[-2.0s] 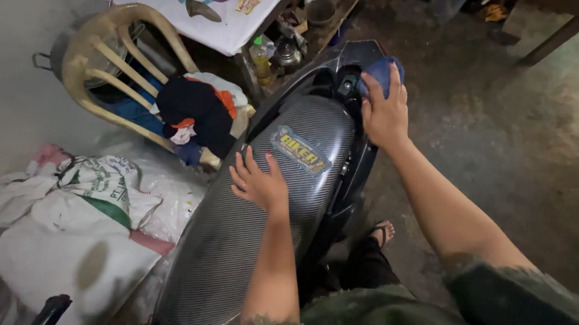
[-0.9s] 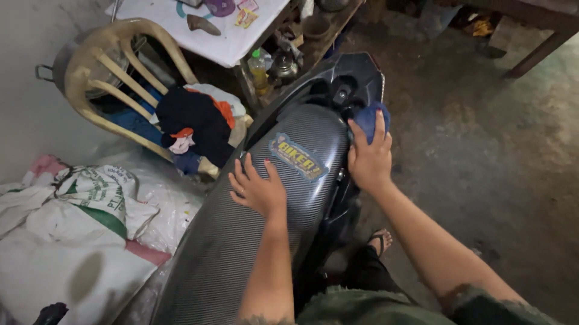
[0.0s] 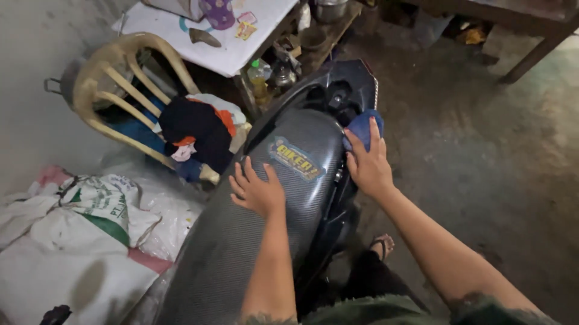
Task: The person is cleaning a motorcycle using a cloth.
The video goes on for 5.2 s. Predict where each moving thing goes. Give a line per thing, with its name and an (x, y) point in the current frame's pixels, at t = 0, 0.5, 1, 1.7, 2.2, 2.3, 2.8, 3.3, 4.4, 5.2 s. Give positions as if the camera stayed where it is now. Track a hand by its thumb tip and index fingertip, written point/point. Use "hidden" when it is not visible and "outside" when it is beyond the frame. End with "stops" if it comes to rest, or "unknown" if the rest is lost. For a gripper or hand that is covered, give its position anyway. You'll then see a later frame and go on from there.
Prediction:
blue cloth: (364, 129) (371, 128) (361, 152) (372, 124) (367, 149) (368, 138) (367, 156) (382, 114) (376, 103) (376, 117)
left hand: (267, 165)/(249, 159) (272, 172)/(252, 165) (314, 172)/(288, 164) (322, 183)/(293, 175) (325, 185)/(293, 174) (324, 185)/(293, 175) (326, 189)/(293, 174) (329, 190)/(297, 175) (329, 191)/(296, 175) (332, 187)/(296, 174)
right hand: (348, 156)/(346, 132) (354, 156)/(349, 135) (365, 181)/(353, 167) (379, 161)/(363, 150) (374, 174)/(354, 170) (377, 168)/(356, 166) (374, 182)/(355, 174) (385, 142)/(371, 130) (375, 131)/(359, 121) (383, 144)/(363, 123)

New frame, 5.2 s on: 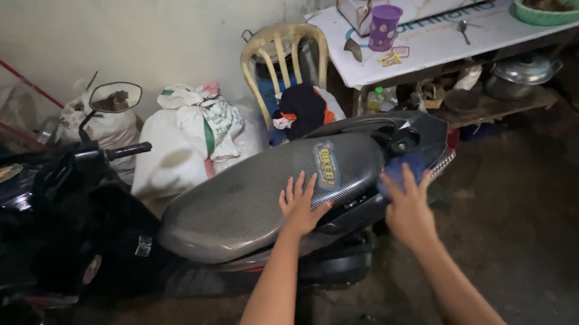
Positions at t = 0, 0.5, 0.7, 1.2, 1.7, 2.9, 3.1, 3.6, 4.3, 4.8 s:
blue cloth: (403, 174) (408, 169) (406, 173) (401, 177) (398, 177) (388, 184) (400, 175) (395, 179) (400, 173) (372, 205)
left hand: (332, 204)/(314, 174) (331, 205)/(310, 174) (331, 206)/(310, 176) (332, 206)/(310, 176) (329, 206)/(309, 175) (331, 219)/(311, 174) (331, 219)/(310, 174) (330, 220)/(310, 175) (330, 219)/(309, 175) (322, 221)/(310, 175)
right hand: (393, 201)/(386, 170) (403, 191)/(396, 165) (397, 200)/(388, 172) (393, 205)/(385, 174) (390, 207)/(383, 174) (380, 213)/(374, 180) (389, 204)/(383, 173) (385, 209)/(377, 177) (387, 207)/(383, 170) (360, 224)/(348, 198)

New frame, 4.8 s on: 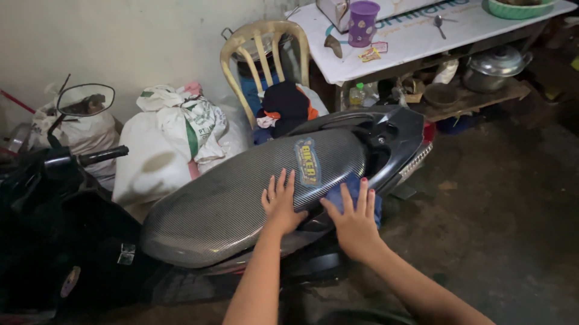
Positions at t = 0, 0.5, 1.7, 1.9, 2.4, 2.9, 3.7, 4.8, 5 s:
blue cloth: (353, 198) (373, 176) (371, 181) (381, 175) (391, 167) (390, 160) (407, 144) (373, 186) (382, 172)
right hand: (342, 217)/(330, 193) (361, 203)/(351, 177) (362, 218)/(351, 180) (370, 205)/(364, 170) (372, 197)/(381, 158) (371, 186)/(377, 155) (388, 167)/(394, 138) (362, 203)/(369, 175) (368, 192)/(373, 166)

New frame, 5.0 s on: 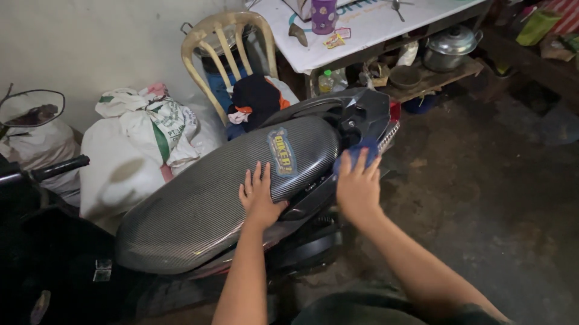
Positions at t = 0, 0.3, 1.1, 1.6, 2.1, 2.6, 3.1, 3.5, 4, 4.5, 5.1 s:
blue cloth: (356, 156) (379, 129) (352, 165) (320, 206) (347, 169) (357, 157) (350, 165) (353, 165) (353, 162) (350, 173) (344, 186)
left hand: (287, 206)/(266, 163) (287, 206)/(267, 164) (280, 212)/(265, 172) (275, 217)/(246, 178) (275, 217)/(247, 178) (274, 219)/(247, 178) (273, 219)/(245, 179) (275, 216)/(245, 179) (258, 201)/(246, 182) stops
right hand: (345, 177)/(347, 150) (371, 153)/(368, 125) (346, 193)/(338, 166) (312, 229)/(299, 224) (345, 189)/(331, 174) (356, 180)/(338, 168) (350, 183)/(330, 172) (352, 182)/(334, 166) (348, 185)/(333, 168) (340, 196)/(327, 177) (337, 203)/(320, 188)

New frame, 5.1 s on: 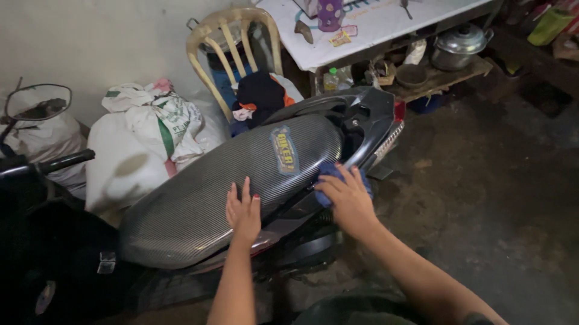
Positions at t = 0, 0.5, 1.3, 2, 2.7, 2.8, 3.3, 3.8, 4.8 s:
blue cloth: (341, 183) (340, 182) (343, 181) (348, 173) (347, 172) (345, 172) (303, 189) (177, 217) (193, 198)
left hand: (256, 197)/(245, 178) (257, 197)/(246, 179) (256, 198)/(247, 180) (256, 196)/(246, 178) (257, 196)/(246, 178) (258, 196)/(247, 178) (255, 199)/(250, 187) (174, 212)/(174, 204) (212, 209)/(203, 185)
right hand: (334, 200)/(317, 185) (334, 205)/(319, 184) (338, 198)/(320, 181) (337, 193)/(326, 172) (341, 190)/(325, 173) (341, 188)/(324, 171) (307, 175)/(290, 160) (215, 189)/(215, 179) (223, 177)/(225, 164)

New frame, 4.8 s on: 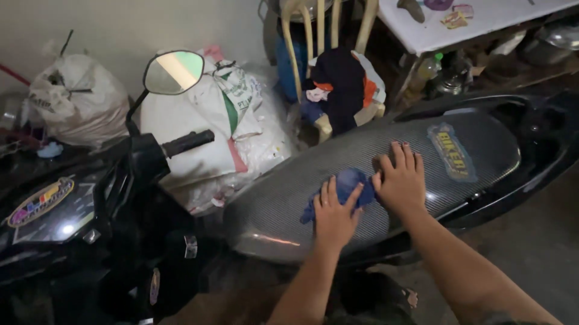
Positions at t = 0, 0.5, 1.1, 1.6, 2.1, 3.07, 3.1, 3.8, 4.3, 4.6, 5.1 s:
blue cloth: (342, 192) (256, 187) (330, 178) (254, 187) (344, 187) (271, 211) (283, 209) (260, 196) (226, 206) (243, 176) (344, 159)
left hand: (362, 208)/(360, 181) (273, 185)/(259, 175) (352, 194)/(352, 170) (268, 189)/(256, 176) (354, 203)/(351, 179) (283, 218)/(261, 207) (291, 217)/(269, 204) (275, 206)/(265, 188) (233, 205)/(218, 207) (249, 178)/(238, 179) (356, 173)/(351, 152)
right hand: (379, 174)/(382, 159) (391, 174)/(398, 158) (391, 176)/(396, 160) (390, 176)/(395, 157) (391, 176)/(396, 160) (390, 176)/(396, 158) (390, 176)/(396, 159) (390, 176)/(395, 159) (388, 174)/(393, 156) stops

